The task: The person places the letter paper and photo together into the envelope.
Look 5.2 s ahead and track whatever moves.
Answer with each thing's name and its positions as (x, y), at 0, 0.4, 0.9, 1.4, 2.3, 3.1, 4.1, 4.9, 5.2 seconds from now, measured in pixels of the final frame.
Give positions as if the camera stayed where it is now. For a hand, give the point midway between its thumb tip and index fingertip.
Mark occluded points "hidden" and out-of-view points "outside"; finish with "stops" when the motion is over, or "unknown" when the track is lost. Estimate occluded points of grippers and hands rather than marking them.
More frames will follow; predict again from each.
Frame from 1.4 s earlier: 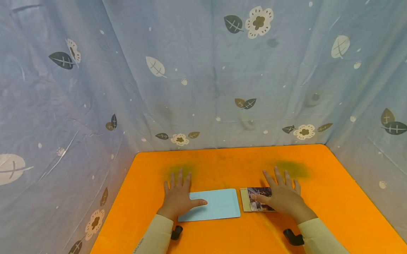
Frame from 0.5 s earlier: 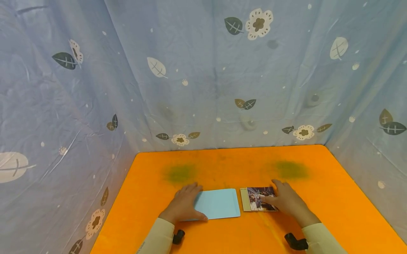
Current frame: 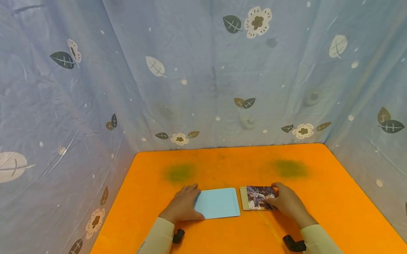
glossy photo: (262, 198) (262, 197) (260, 198) (256, 198) (251, 200) (247, 202) (245, 204) stops
right hand: (270, 193) (273, 191) (271, 195) (268, 195) (262, 197) (258, 199) (257, 202) stops

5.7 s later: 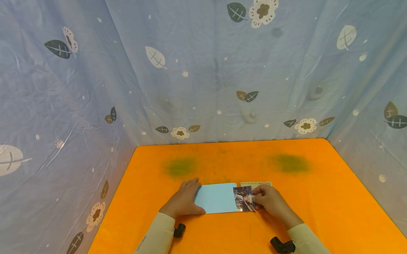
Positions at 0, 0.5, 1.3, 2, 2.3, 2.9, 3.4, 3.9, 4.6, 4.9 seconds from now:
right hand: (254, 198) (252, 198) (249, 199) (248, 200) (247, 200) (245, 200) (244, 201) (243, 201) (240, 202) (239, 202)

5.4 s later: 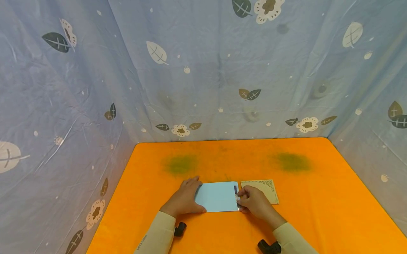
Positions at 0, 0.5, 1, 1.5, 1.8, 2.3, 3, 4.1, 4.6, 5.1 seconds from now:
tan letter paper: (261, 189) (261, 189) (261, 189) (261, 189) (261, 189) (261, 189) (261, 189) (260, 193) (260, 194) (260, 198)
right hand: (239, 202) (237, 202) (237, 202) (238, 202) (240, 200) (247, 196) (259, 193) (276, 184) (273, 189) (273, 193)

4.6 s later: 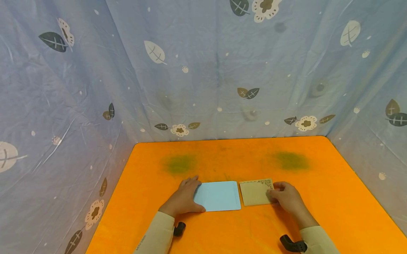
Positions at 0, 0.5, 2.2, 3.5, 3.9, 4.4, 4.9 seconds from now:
right hand: (272, 188) (272, 192) (273, 187) (269, 189) (267, 191) (267, 193) (267, 196)

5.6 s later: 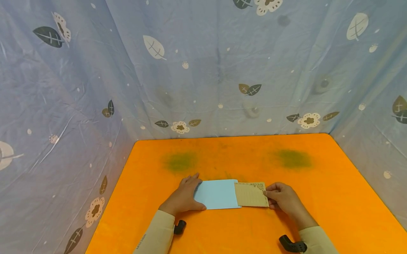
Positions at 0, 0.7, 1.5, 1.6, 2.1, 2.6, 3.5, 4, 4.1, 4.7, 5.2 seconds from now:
tan letter paper: (251, 195) (249, 194) (248, 194) (248, 194) (246, 194) (245, 194) (243, 194) (242, 194) stops
right hand: (266, 193) (264, 193) (262, 193) (262, 193) (259, 192) (258, 193) (253, 194) (251, 195) (251, 195) (248, 195) (246, 195)

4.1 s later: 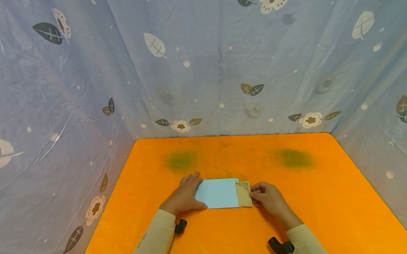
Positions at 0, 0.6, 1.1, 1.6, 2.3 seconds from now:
right hand: (252, 194) (249, 195) (247, 195) (245, 194) (242, 195)

